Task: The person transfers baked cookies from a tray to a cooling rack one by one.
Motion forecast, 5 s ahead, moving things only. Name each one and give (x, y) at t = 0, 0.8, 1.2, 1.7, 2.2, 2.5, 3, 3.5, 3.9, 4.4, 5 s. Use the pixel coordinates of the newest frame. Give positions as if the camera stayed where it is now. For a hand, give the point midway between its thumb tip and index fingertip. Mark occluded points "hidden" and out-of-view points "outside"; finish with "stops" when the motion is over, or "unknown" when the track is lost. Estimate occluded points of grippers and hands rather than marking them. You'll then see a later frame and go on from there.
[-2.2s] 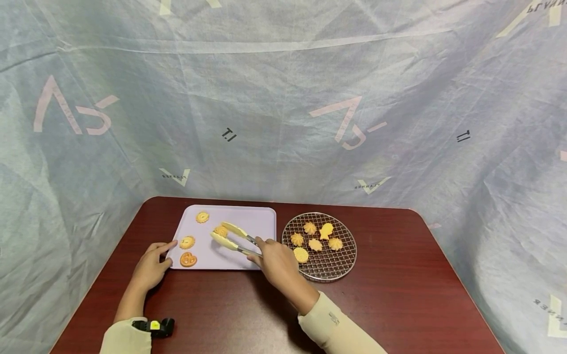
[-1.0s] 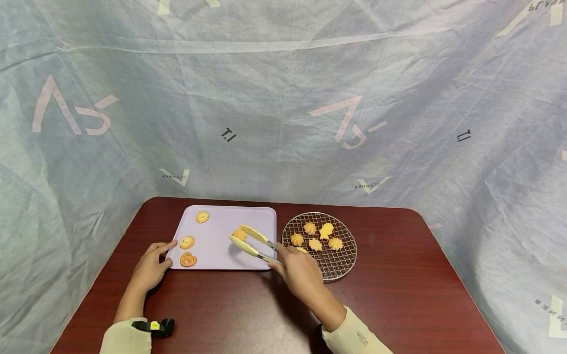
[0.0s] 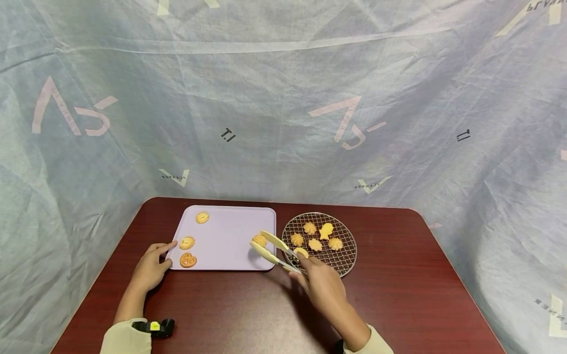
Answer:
yellow-tipped metal tongs: (278, 254) (306, 265) (317, 269) (332, 274) (337, 277) (337, 277) (334, 275) (319, 269) (305, 265) (291, 261) (269, 258)
golden swirl cookie: (259, 240) (287, 247) (299, 253) (313, 258) (318, 262) stops
right hand: (294, 264) (322, 273) (332, 279) (346, 285) (354, 290) (353, 289) (352, 287) (335, 279) (319, 273) (306, 268) (283, 264)

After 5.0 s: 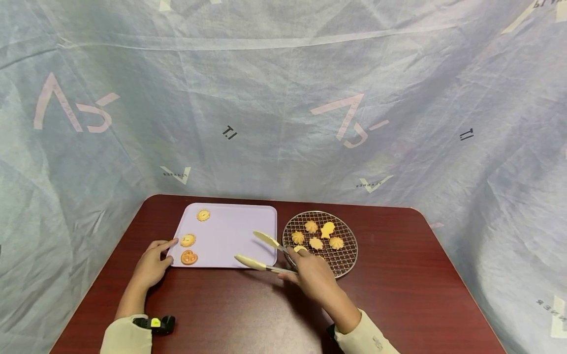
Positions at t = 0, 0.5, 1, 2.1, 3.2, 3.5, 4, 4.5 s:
yellow-tipped metal tongs: (270, 256) (251, 253) (236, 249) (212, 245) (220, 236) (230, 237) (252, 239) (277, 237)
round smiley-face cookie: (188, 240) (188, 240) (188, 240) (188, 240) (198, 229) (207, 230) (230, 230) (256, 227)
right hand: (284, 262) (263, 258) (247, 256) (222, 252) (231, 246) (242, 246) (264, 250) (288, 247)

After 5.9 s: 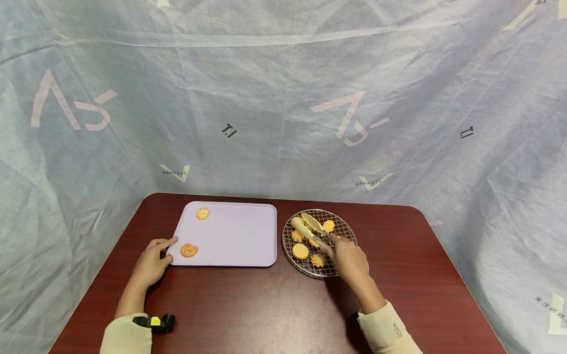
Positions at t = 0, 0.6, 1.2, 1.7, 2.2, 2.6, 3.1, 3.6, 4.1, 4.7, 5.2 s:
yellow-tipped metal tongs: (315, 232) (318, 228) (298, 229) (275, 230) (253, 230) (243, 232) (232, 229) (222, 225) (219, 224) (228, 227) (240, 232)
round smiley-face cookie: (203, 213) (203, 213) (203, 213) (203, 213) (203, 213) (203, 213) (203, 213) (203, 213) (203, 213) (210, 217) (221, 221)
right hand: (326, 241) (330, 237) (307, 236) (284, 237) (262, 236) (252, 240) (242, 235) (232, 232) (229, 231) (237, 236) (249, 240)

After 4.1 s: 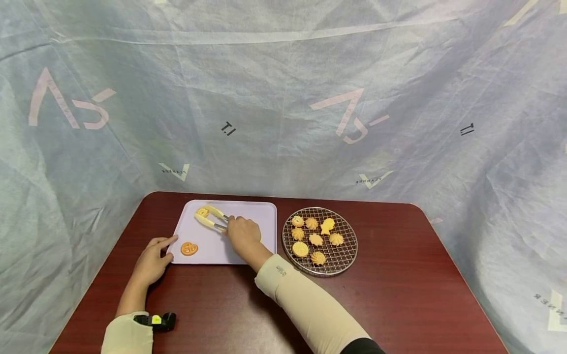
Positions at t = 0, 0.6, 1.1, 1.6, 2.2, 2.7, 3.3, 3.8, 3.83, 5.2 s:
yellow-tipped metal tongs: (219, 222) (228, 225) (240, 230) (260, 236) (293, 245) (326, 255) (343, 237) (333, 221) (333, 221) (338, 221)
round smiley-face cookie: (203, 211) (210, 215) (221, 219) (239, 224) (273, 230) (306, 236) (325, 220) (317, 210) (317, 210) (314, 214)
right hand: (228, 230) (237, 234) (249, 239) (268, 244) (306, 254) (340, 266) (356, 245) (344, 230) (344, 230) (350, 227)

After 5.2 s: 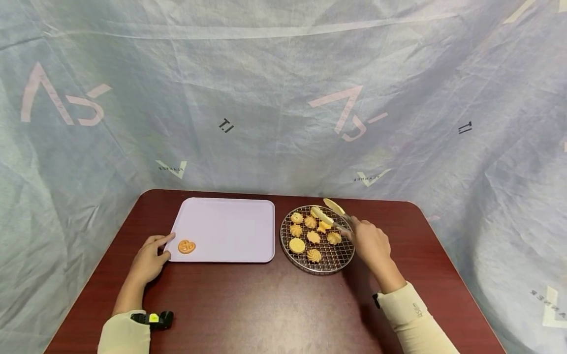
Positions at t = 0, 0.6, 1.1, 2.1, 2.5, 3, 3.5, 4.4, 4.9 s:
yellow-tipped metal tongs: (337, 218) (334, 220) (327, 221) (287, 227) (276, 231) (264, 237) (256, 241) (223, 243) (213, 245)
right hand: (348, 225) (345, 228) (337, 227) (297, 232) (285, 235) (274, 241) (265, 246) (233, 246) (223, 249)

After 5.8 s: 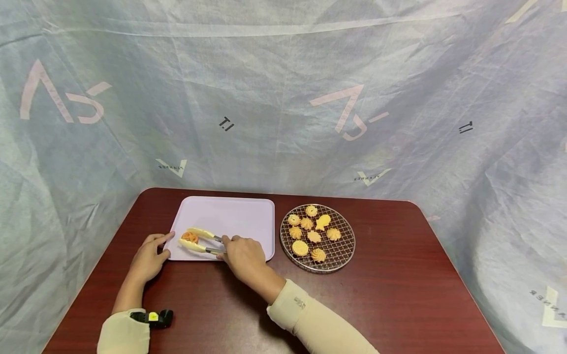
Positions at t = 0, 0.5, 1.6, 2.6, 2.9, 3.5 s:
yellow-tipped metal tongs: (209, 244) (217, 241) (236, 239) (258, 238) (264, 239) (272, 240)
brown heart-shaped palmier cookie: (190, 237) (198, 233) (215, 229) (239, 227) (244, 228) (252, 228)
right hand: (222, 250) (229, 248) (246, 245) (269, 244) (274, 245) (283, 248)

